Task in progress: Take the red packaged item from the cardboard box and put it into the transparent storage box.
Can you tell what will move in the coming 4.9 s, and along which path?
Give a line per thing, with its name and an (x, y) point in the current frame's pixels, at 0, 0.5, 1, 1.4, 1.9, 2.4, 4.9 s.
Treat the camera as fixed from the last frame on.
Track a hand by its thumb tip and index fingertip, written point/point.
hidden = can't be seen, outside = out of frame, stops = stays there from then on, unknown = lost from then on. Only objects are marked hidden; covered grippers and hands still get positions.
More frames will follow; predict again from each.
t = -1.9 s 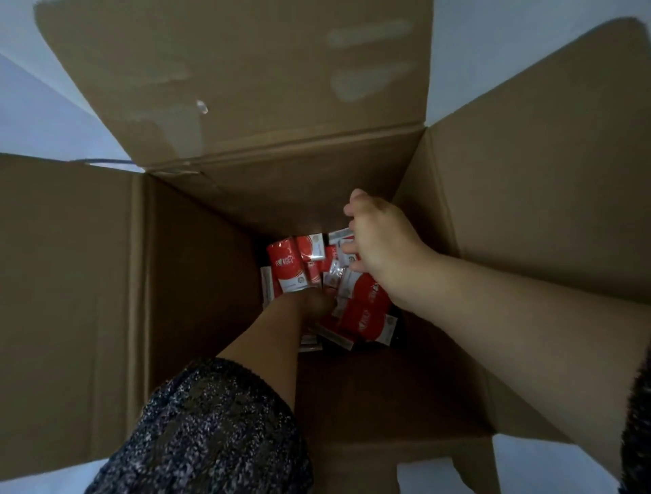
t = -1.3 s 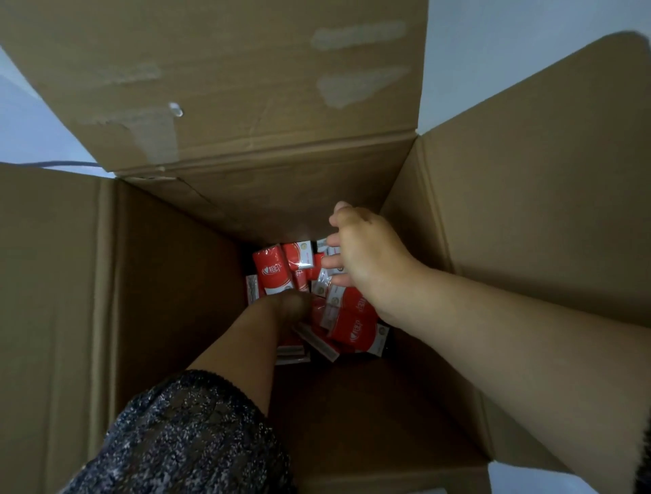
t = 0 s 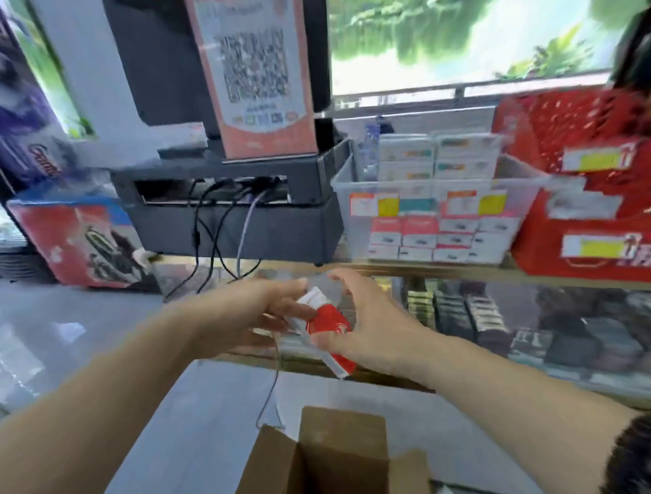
red and white tissue pack: (328, 331) (406, 83) (427, 175) (414, 206) hidden hidden hidden
left hand: (313, 284)/(319, 309) outside/(347, 7) (324, 22)/(338, 23) (328, 62)/(340, 58) (329, 83)/(341, 79) (322, 123)/(326, 114) outside
right hand: (304, 333)/(312, 275) (376, 107)/(415, 9) (398, 169)/(447, 135) (401, 201)/(425, 196) (391, 194)/(423, 185) (354, 90)/(358, 110) (357, 445)/(350, 451)

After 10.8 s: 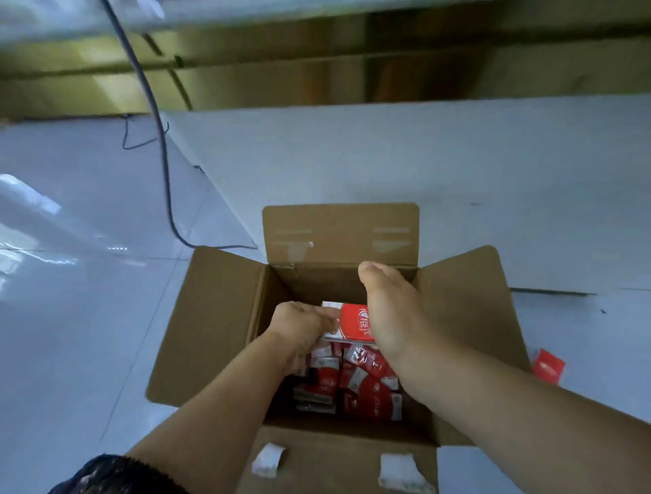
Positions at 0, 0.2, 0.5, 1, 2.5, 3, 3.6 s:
red and white tissue pack: hidden (344, 275) outside hidden hidden hidden hidden

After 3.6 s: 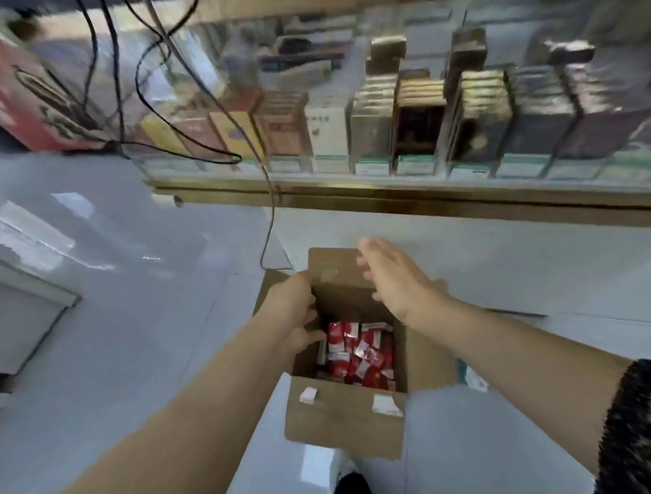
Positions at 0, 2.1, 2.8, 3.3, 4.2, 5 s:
red and white tissue pack: hidden (357, 348) (321, 248) hidden outside hidden
left hand: (323, 276)/(326, 286) (359, 349)/(358, 345) (302, 249)/(305, 240) unknown
right hand: (359, 233)/(351, 236) (365, 302)/(364, 311) (350, 242)/(351, 188) unknown

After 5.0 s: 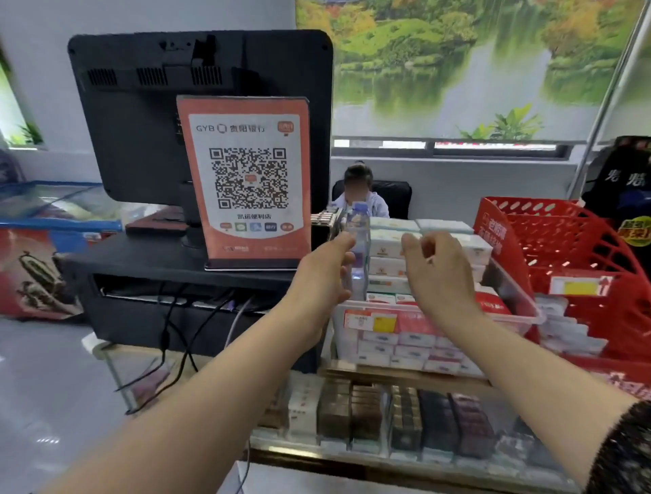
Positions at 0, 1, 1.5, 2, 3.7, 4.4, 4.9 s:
red and white tissue pack: hidden outside outside outside outside outside (344, 422)
left hand: (350, 232)/(363, 244) outside outside outside outside outside (348, 447)/(318, 426)
right hand: (406, 232)/(411, 249) outside outside outside outside outside (319, 399)/(389, 343)

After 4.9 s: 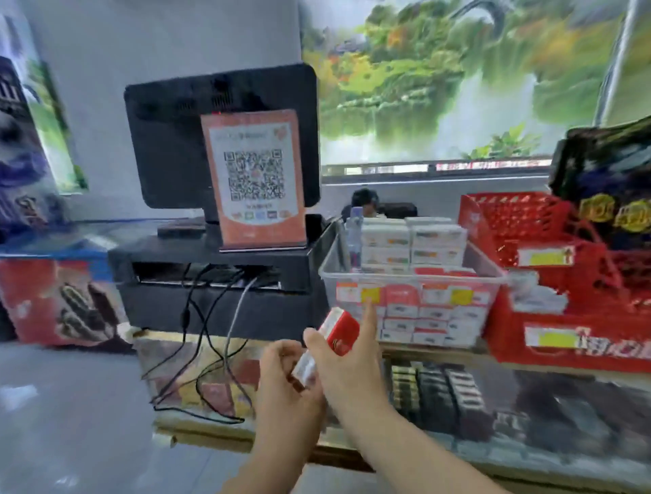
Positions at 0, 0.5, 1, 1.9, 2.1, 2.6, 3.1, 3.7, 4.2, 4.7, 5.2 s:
red and white tissue pack: (328, 344) (411, 193) (392, 258) hidden hidden hidden hidden hidden hidden hidden hidden
left hand: (334, 373)/(307, 351) (334, 231)/(307, 177) (325, 200)/(304, 165) (327, 210)/(307, 185) (306, 235)/(288, 224) (291, 484)/(286, 476) outside outside outside outside outside
right hand: (307, 327)/(367, 290) (394, 190)/(436, 169) (386, 267)/(410, 231) (352, 176)/(347, 194) (353, 194)/(330, 202) (327, 447)/(318, 446) outside outside outside outside outside

